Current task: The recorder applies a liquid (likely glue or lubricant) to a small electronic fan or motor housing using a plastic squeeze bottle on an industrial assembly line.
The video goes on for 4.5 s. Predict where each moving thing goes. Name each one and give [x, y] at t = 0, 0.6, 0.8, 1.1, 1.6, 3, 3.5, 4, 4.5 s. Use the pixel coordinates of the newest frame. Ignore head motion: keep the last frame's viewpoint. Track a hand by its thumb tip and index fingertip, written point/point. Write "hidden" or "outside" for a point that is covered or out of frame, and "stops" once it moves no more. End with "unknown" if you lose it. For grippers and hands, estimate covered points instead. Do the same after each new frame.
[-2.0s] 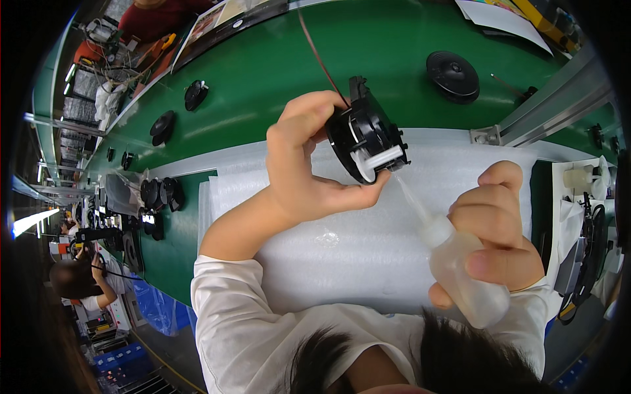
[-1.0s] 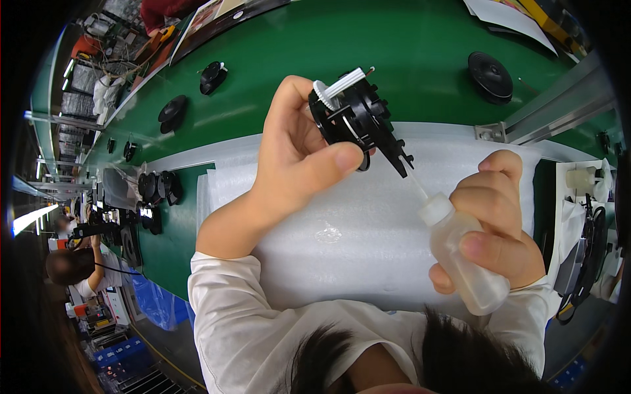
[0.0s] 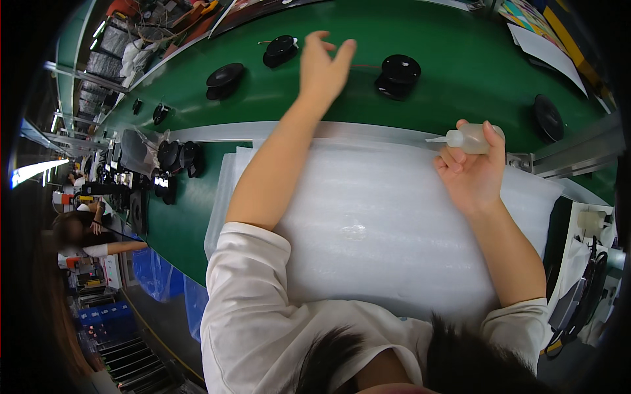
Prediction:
translucent squeeze bottle: [473, 139] [472, 138] [476, 138] [522, 166] [512, 266] [493, 265] [491, 257] [489, 258] [491, 165]
black motor housing with white gear: [280, 50] [280, 50] [314, 57] [345, 45] [447, 144] [422, 142] [421, 141] [410, 121] [307, 50]
left hand: [351, 50]/[322, 38] [313, 55]/[276, 48] [328, 64]/[301, 57] [373, 73]/[335, 37] [414, 161]/[434, 152] [411, 178]/[405, 104] [425, 187]/[416, 113] [407, 129]/[431, 114] [329, 68]/[289, 46]
right hand: [489, 123]/[461, 129] [486, 124]/[459, 126] [491, 125]/[464, 126] [542, 165]/[515, 132] [472, 306]/[533, 243] [451, 269]/[499, 246] [450, 267]/[497, 241] [452, 262]/[495, 238] [499, 181]/[485, 145]

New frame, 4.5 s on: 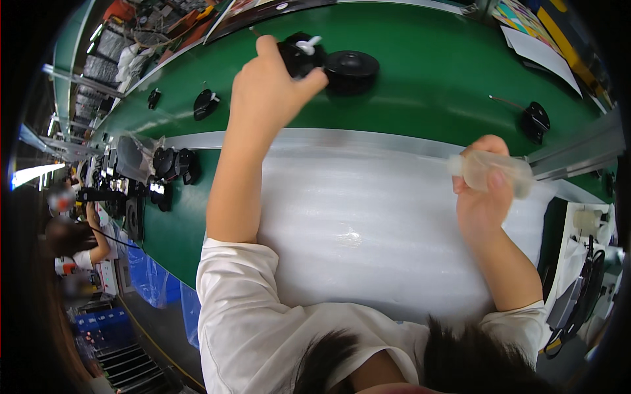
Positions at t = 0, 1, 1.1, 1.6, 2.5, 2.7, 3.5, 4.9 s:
translucent squeeze bottle: [490, 172] [480, 147] [480, 145] [462, 145] [444, 133] [438, 130] [440, 138] [491, 273]
black motor housing with white gear: [301, 56] [321, 81] stops
black motor housing with white gear: [205, 103] [229, 96] [233, 96] [229, 34] [252, 53] [249, 56] [258, 48] [444, 170]
left hand: [323, 75]/[282, 52] [237, 102]/[226, 82] [239, 102]/[227, 83] [249, 41]/[212, 26] [259, 60]/[233, 52] [260, 63]/[234, 54] [266, 58]/[236, 49] [410, 165]/[416, 204]
right hand: [499, 190]/[484, 151] [495, 138]/[471, 129] [493, 136]/[469, 128] [473, 133]/[451, 136] [452, 118]/[424, 125] [447, 116]/[421, 122] [445, 125]/[420, 130] [442, 282]/[489, 247]

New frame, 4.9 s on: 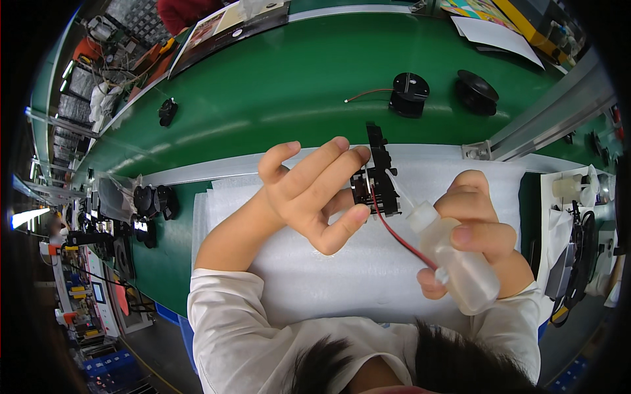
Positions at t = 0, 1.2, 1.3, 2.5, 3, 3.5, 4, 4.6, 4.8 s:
translucent squeeze bottle: [456, 261] [456, 264] [456, 263] [459, 261] [412, 146] [429, 137] [429, 131] [424, 127] [421, 125]
black motor housing with white gear: [377, 175] [361, 159] [362, 160] [346, 141] [272, 99] [282, 108] stops
black motor housing with white gear: [168, 112] [168, 112] [168, 112] [168, 112] [168, 112] [168, 112] [192, 120] [133, 236] [144, 250]
left hand: [364, 172]/[365, 209] [371, 202]/[330, 127] [372, 204]/[330, 128] [326, 119]/[342, 116] [303, 92]/[267, 87] [245, 98]/[224, 93] [257, 99]/[242, 105] [167, 217]/[158, 231] [176, 237]/[171, 252]
right hand: [411, 276]/[444, 237] [419, 280]/[458, 239] [419, 279]/[458, 238] [416, 274]/[440, 234] [418, 135]/[394, 138] [436, 125]/[410, 124] [436, 116]/[412, 116] [432, 112]/[407, 113] [433, 110]/[407, 111]

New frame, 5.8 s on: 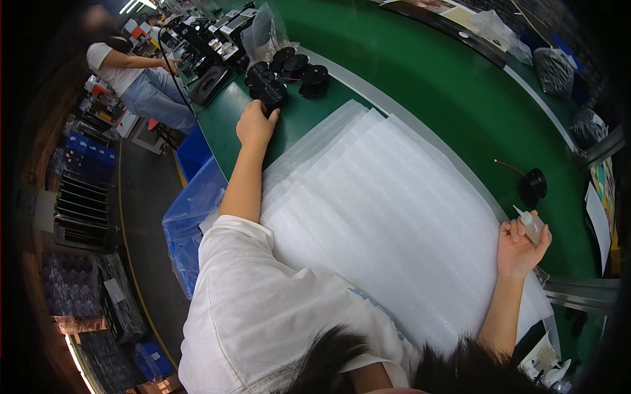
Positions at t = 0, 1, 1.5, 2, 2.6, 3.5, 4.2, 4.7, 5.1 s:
left hand: [279, 114]/[263, 114] [277, 111]/[263, 109] [275, 111]/[263, 108] [276, 109]/[265, 112] [298, 110]/[284, 100] [313, 99]/[309, 93] [309, 96]/[304, 96] [308, 92]/[302, 93] [303, 93]/[300, 92]

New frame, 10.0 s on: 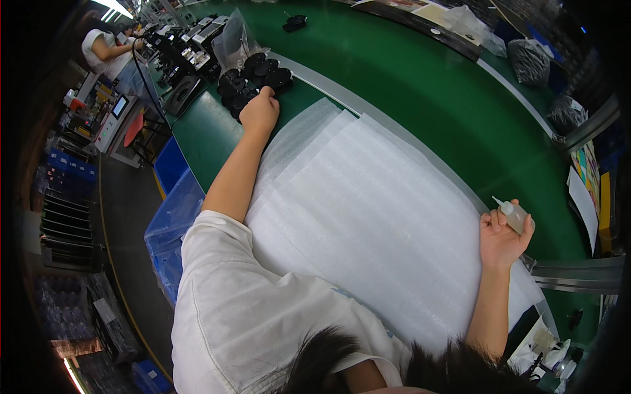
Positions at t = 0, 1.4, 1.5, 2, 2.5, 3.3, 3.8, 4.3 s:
translucent squeeze bottle: hidden [514, 216] [513, 214] [513, 213] [512, 212] [507, 198] [494, 200] [495, 202]
left hand: [272, 99]/[271, 95] [273, 100]/[272, 95] [273, 100]/[272, 95] [284, 100]/[282, 96] stops

